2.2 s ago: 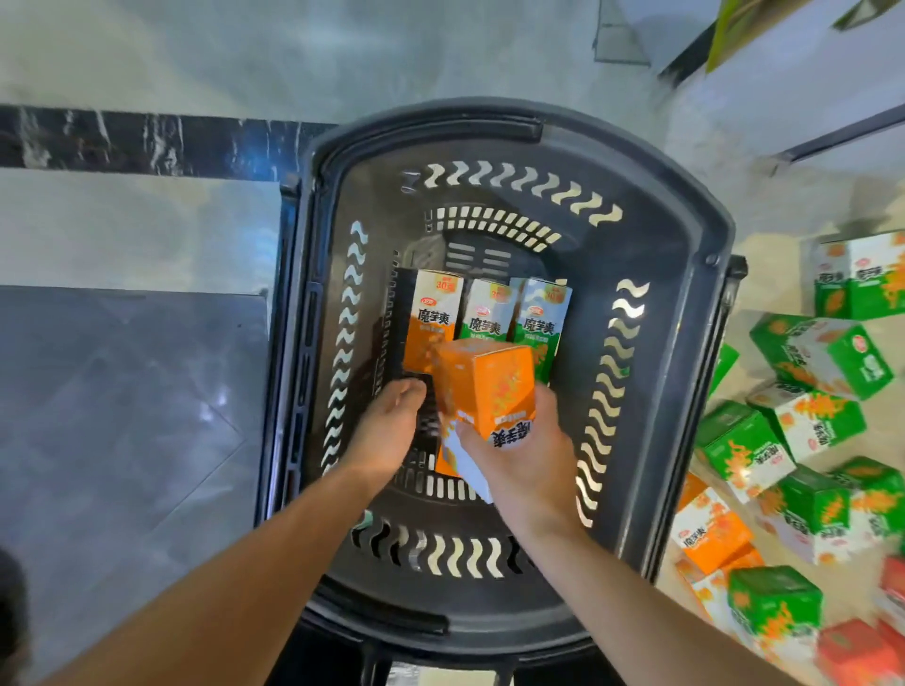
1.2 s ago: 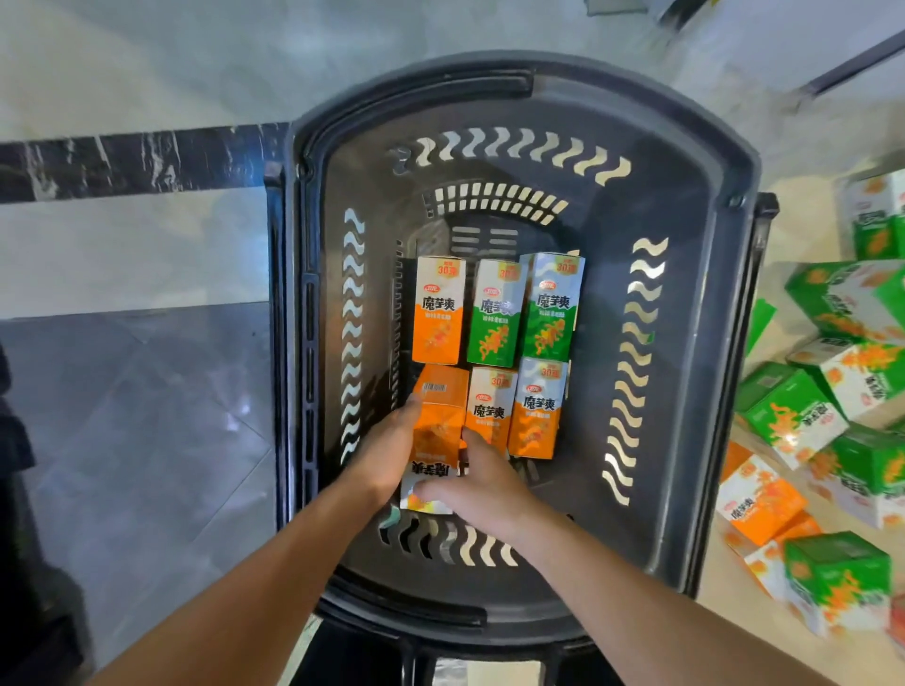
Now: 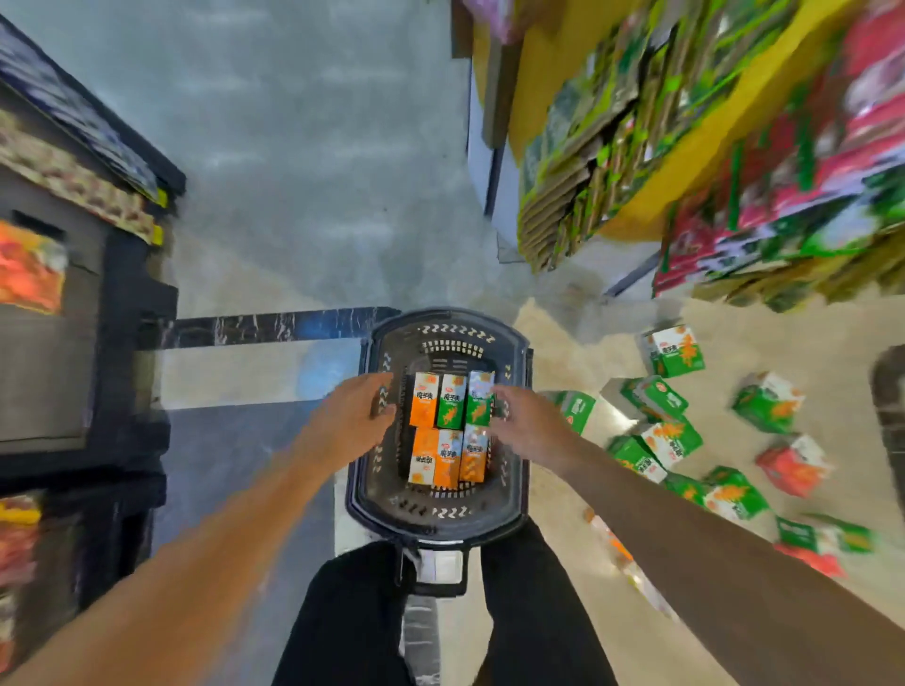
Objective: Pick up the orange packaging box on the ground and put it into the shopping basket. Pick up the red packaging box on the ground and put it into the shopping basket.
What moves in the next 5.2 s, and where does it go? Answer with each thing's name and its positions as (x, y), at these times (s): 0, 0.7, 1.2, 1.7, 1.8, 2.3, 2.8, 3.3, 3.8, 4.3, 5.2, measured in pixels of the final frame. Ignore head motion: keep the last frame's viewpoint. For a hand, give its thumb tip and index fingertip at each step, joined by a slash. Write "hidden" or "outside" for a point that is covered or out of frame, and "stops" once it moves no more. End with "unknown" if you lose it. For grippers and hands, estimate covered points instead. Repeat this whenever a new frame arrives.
red and white snack box: hidden (844, 645) (844, 645) (844, 645) (844, 645) (844, 645) (844, 645) (844, 645) outside outside outside
left hand: (391, 405)/(387, 372) outside/(515, 650) outside outside outside outside (818, 676)/(846, 674) (856, 667)/outside outside outside outside
right hand: (491, 426)/(489, 393) outside outside outside outside outside outside outside outside outside outside

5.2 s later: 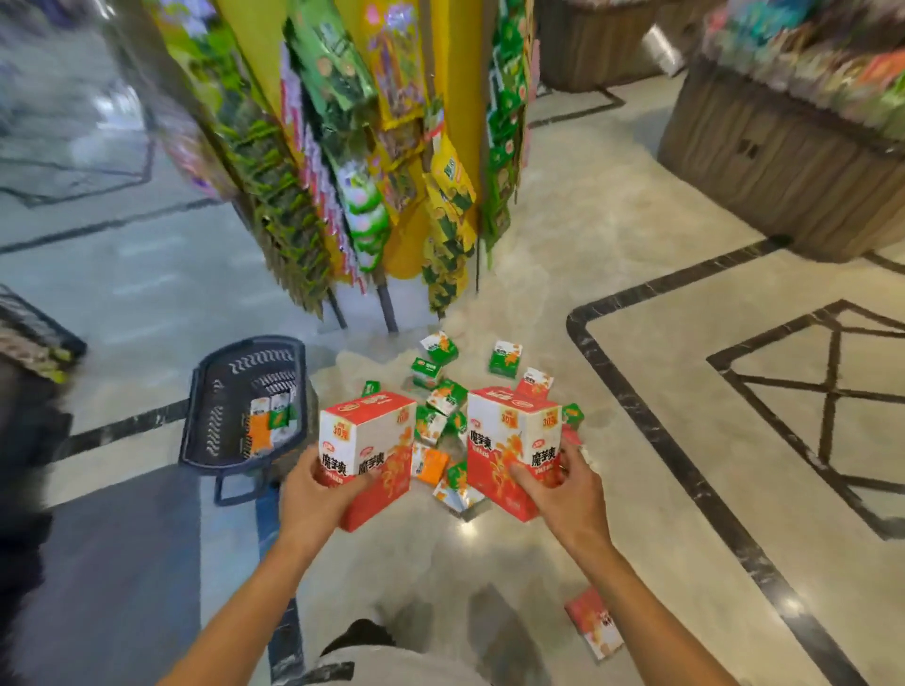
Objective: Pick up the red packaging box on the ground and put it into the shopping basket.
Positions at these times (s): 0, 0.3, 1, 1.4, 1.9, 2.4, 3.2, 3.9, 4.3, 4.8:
red and white snack box: (513, 451) (363, 458) (181, 471) (167, 398) (233, 364) (278, 420) (295, 458) (296, 457) (285, 442) (286, 442)
red and white snack box: (366, 457) (192, 505) outside outside (82, 369) (199, 367) (264, 370) (283, 396) stops
left hand: (378, 477)/(344, 448) (206, 521)/(167, 503) outside outside (89, 375)/(74, 376) (201, 371)/(193, 371) (261, 369)/(261, 368) (270, 419)/(273, 403) (249, 399)/(256, 398) (184, 335)/(189, 330)
right hand: (509, 465)/(540, 433) (345, 477)/(374, 442) (141, 480)/(169, 452) (131, 392)/(158, 375) (191, 348)/(220, 343) (248, 398)/(267, 398) (279, 431)/(287, 428) (284, 417)/(300, 406) (272, 402)/(283, 396) (230, 323)/(241, 323)

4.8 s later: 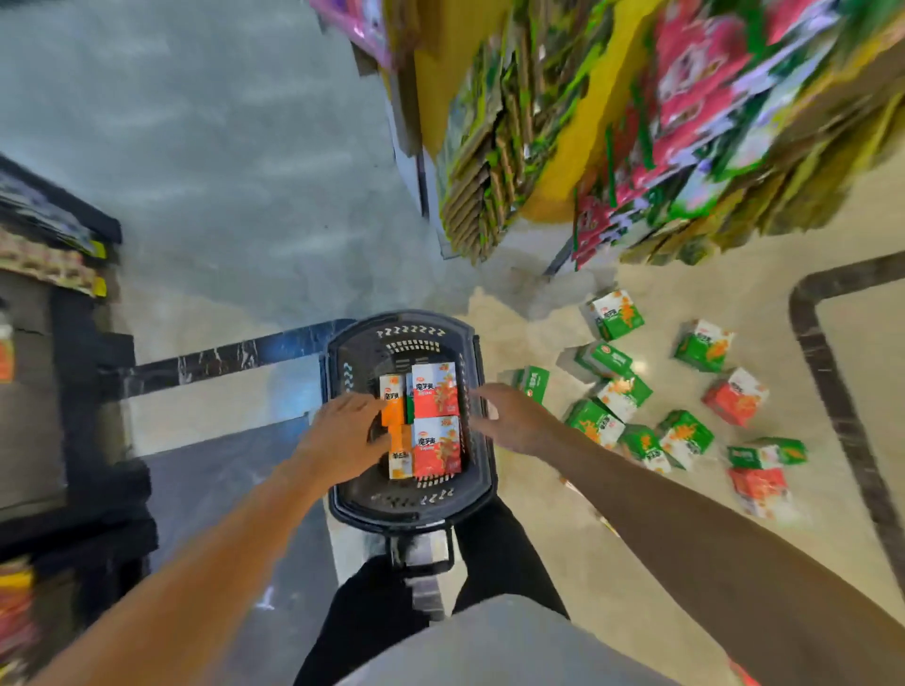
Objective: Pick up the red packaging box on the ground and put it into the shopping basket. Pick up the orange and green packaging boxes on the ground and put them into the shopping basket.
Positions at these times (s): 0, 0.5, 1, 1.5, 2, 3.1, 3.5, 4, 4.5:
green and white snack box: (654, 517) (654, 517) (654, 517) (654, 517) (654, 517) (654, 517) (671, 529) (688, 509) (679, 500)
left hand: (391, 430)/(383, 396) (384, 583)/(383, 526) outside/(666, 680) outside outside (635, 551)/(625, 534) (631, 546)/(612, 532) (640, 525)/(611, 524) (631, 516)/(613, 522)
right hand: (477, 421)/(478, 402) (572, 664)/(603, 614) outside outside outside (672, 534)/(672, 513) (679, 544)/(686, 532) (691, 526)/(706, 513) (681, 516)/(696, 500)

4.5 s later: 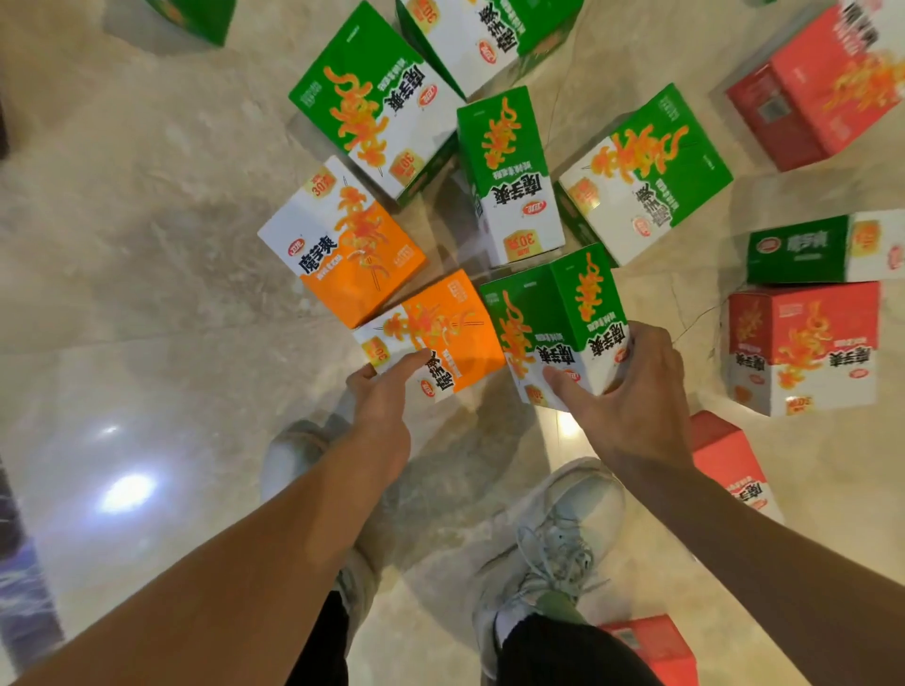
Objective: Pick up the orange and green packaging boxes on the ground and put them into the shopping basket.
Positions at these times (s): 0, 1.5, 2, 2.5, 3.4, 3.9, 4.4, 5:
green and white snack box: (556, 328) hidden hidden hidden hidden hidden hidden outside
orange and white snack box: (430, 339) hidden hidden hidden hidden hidden outside outside

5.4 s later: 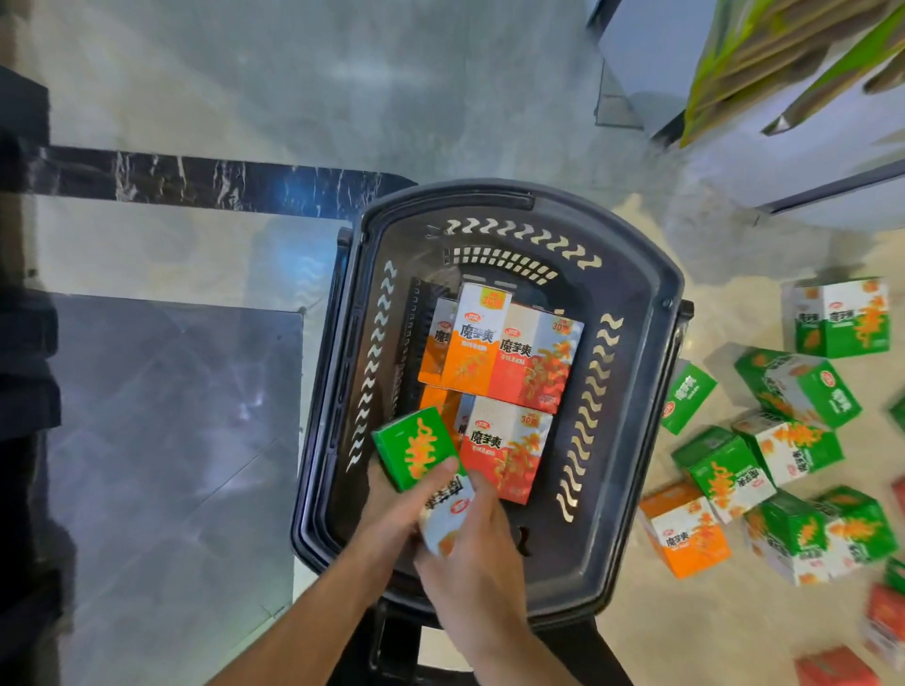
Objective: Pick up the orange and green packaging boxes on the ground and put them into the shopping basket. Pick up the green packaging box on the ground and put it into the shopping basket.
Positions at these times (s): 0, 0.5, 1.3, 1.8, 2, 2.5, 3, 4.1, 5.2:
green and white snack box: (426, 478) (445, 452) stops
left hand: (461, 470)/(420, 448) (448, 435)/(444, 419) (452, 526)/(456, 442) unknown
right hand: (410, 538)/(469, 461) (495, 567)/(503, 490) (628, 564)/(616, 474) unknown

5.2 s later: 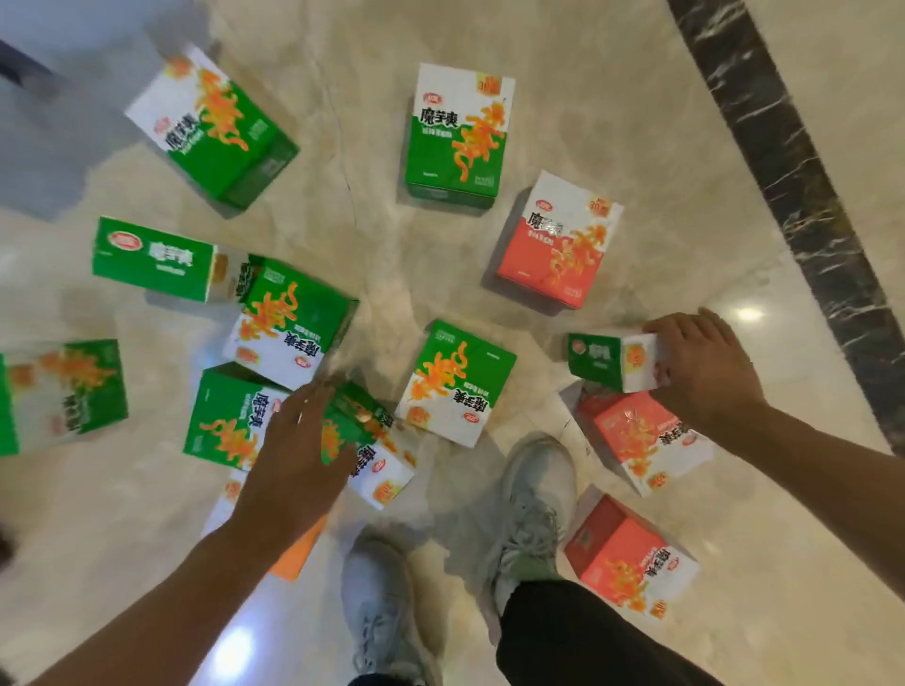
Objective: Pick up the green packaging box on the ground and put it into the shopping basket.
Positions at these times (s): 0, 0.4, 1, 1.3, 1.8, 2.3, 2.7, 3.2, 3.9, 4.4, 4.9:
green and white snack box: (622, 361) (562, 335) (538, 588) hidden hidden hidden hidden hidden hidden hidden outside
green and white snack box: (368, 443) (355, 442) (145, 679) hidden hidden hidden hidden hidden hidden hidden outside
left hand: (351, 448)/(329, 391) (392, 447)/(322, 449) outside unknown
right hand: (657, 373)/(659, 341) (558, 388)/(613, 347) outside/(639, 672) unknown

